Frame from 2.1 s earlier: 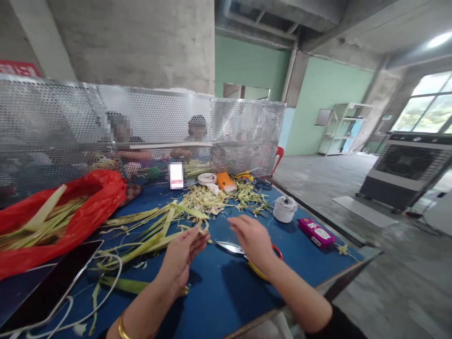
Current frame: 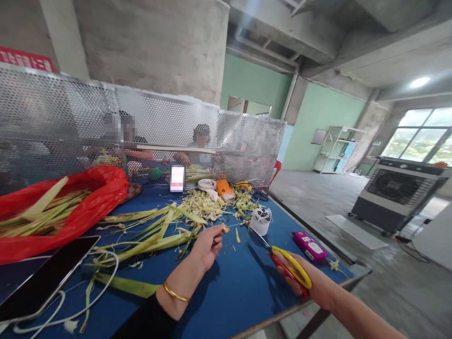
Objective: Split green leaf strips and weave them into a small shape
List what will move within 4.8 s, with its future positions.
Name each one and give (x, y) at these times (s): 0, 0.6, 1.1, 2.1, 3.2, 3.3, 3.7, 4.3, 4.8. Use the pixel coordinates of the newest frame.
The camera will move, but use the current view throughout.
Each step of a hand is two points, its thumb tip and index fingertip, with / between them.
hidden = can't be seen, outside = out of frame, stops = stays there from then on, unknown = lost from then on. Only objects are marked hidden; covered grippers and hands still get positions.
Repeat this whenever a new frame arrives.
red and yellow handled scissors: (275, 253) (261, 235) (258, 262) (257, 256) stops
white thread spool: (260, 221) (260, 221) (260, 221) (279, 224) stops
woven green leaf shape: hidden hidden hidden (198, 238) (198, 238) (198, 238) (197, 238) (197, 238) (191, 227)
small pale folded leaf piece: (225, 228) (226, 229) (217, 228) (190, 240) (187, 230) (193, 236) (197, 240) (206, 225) (212, 214)
thin white thread: hidden (236, 225) (225, 236) (203, 251) (195, 225) (196, 232) (196, 268) (206, 250) (213, 238)
left hand: (225, 226)/(223, 229) (227, 226)/(225, 231) (218, 226)/(216, 228) (191, 232)/(191, 243) (189, 225)/(193, 245) (190, 225)/(192, 250) (192, 223)/(192, 240) (194, 240)/(187, 242) (194, 232)/(192, 225)
right hand: (274, 252)/(273, 258) (257, 229)/(257, 241) (258, 268)/(256, 253) (270, 213)/(279, 205) (201, 225)/(204, 231) (195, 233)/(200, 241) (199, 239)/(204, 243) (229, 221)/(225, 224) (214, 215)/(216, 222)

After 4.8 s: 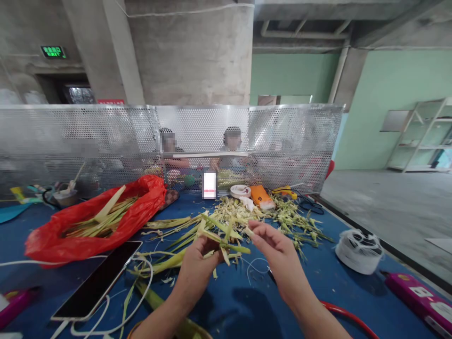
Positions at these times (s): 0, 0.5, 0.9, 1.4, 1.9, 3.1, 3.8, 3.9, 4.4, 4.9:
woven green leaf shape: (223, 243) (233, 254) (235, 258) (233, 256) (232, 255) (235, 259) (237, 263) (235, 263) (236, 268) (233, 270)
small pale folded leaf piece: (249, 232) (238, 244) hidden hidden hidden hidden hidden hidden hidden hidden
thin white thread: (252, 266) (245, 275) (245, 275) (245, 275) (244, 275) hidden hidden hidden hidden hidden
left hand: (227, 252)/(224, 242) (242, 267)/(243, 261) (241, 265)/(239, 255) (242, 267)/(242, 260) (237, 260)/(235, 269) (234, 252)/(237, 268) (236, 256)/(240, 267) (236, 257)/(239, 267) (239, 260)/(242, 271) (240, 263)/(242, 276)
right hand: (252, 233)/(254, 243) (240, 244)/(244, 255) (246, 244)/(245, 250) (240, 253)/(242, 261) (240, 255)/(236, 266) (241, 250)/(251, 264) (239, 256)/(235, 243) (240, 257)/(235, 247) (243, 255)/(244, 268) (239, 258)/(239, 266)

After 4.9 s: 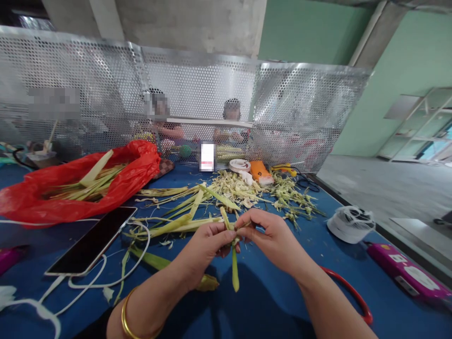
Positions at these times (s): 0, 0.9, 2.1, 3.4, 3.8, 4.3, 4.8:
woven green leaf shape: (233, 237) (234, 238) (230, 229) (222, 229) (217, 225) (221, 225) (221, 225)
left hand: (242, 231)/(243, 243) (241, 237)/(241, 244) (233, 223)/(231, 232) (228, 220)/(228, 225) (224, 215)/(223, 219) stops
right hand: (240, 227)/(240, 234) (243, 231)/(238, 236) (237, 221)/(241, 229) (297, 267)/(299, 266) (266, 232)/(264, 232) (247, 227)/(245, 227) (249, 225)/(247, 227)

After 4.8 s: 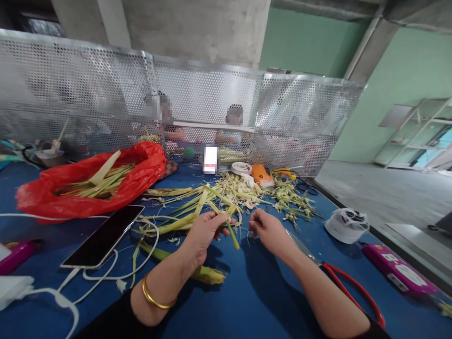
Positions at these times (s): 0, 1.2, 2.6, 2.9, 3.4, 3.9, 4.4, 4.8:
woven green leaf shape: (227, 222) (229, 224) (228, 224) (223, 222) (239, 233) (237, 234) (244, 232) (235, 224)
thin white thread: (245, 231) (247, 233) (250, 223) (257, 215) hidden hidden hidden hidden
left hand: (231, 215)/(230, 220) (233, 218)/(232, 223) (232, 216)/(231, 222) (227, 213)/(224, 218) (243, 227)/(242, 230) (246, 232)/(242, 239) (250, 231)/(249, 233) (239, 218)/(237, 220)
right hand: (252, 224)/(250, 226) (251, 226)/(250, 229) (254, 214)/(257, 221) (268, 207)/(268, 213) (246, 226)/(249, 234) (247, 226)/(244, 232) (246, 224)/(252, 233) (247, 227)/(246, 236)

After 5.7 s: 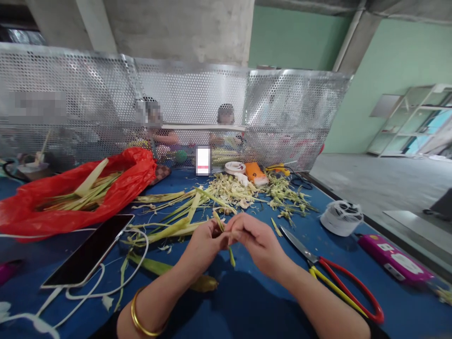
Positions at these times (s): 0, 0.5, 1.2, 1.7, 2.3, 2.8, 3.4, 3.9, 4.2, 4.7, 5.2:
woven green leaf shape: (227, 234) (243, 248) (225, 224) (238, 239) (229, 228) (225, 225) (242, 247) (230, 229) (228, 232) (228, 226) (243, 245)
left hand: (238, 235)/(232, 236) (244, 252)/(245, 248) (228, 225)/(230, 226) (242, 251)/(241, 245) (230, 226)/(231, 226) (229, 224)/(230, 225) (241, 258)/(244, 260) (231, 225)/(231, 223) (234, 225)/(232, 228) (228, 224)/(230, 225) (230, 244)/(233, 243)
right hand: (235, 232)/(236, 245) (238, 225)/(242, 231) (232, 239)/(232, 253) (240, 224)/(248, 236) (242, 229)/(244, 236) (234, 228)/(235, 241) (239, 224)/(246, 234) (241, 227)/(245, 235) (233, 232)/(234, 242) (234, 227)/(233, 236) (237, 233)/(241, 242)

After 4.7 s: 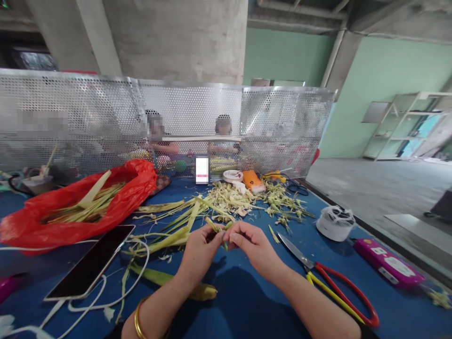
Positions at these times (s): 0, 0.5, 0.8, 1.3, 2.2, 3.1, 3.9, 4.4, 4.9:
woven green leaf shape: (225, 233) (241, 251) (244, 269) (233, 271) (233, 265) (233, 265) (233, 265) (234, 260) (233, 258)
left hand: (227, 231)/(229, 232) (229, 252)/(232, 251) (230, 272)/(235, 261) (222, 265)/(224, 267) (211, 252)/(213, 260) (239, 253)/(239, 252) (241, 253)/(238, 254) (238, 251)/(235, 250) (229, 250)/(234, 251)
right hand: (231, 234)/(231, 243) (235, 241)/(239, 249) (237, 251)/(237, 259) (236, 254)/(235, 260) (237, 254)/(234, 261) (236, 250)/(239, 257) (242, 254)/(239, 254) (242, 258)/(243, 262) (239, 245)/(231, 244)

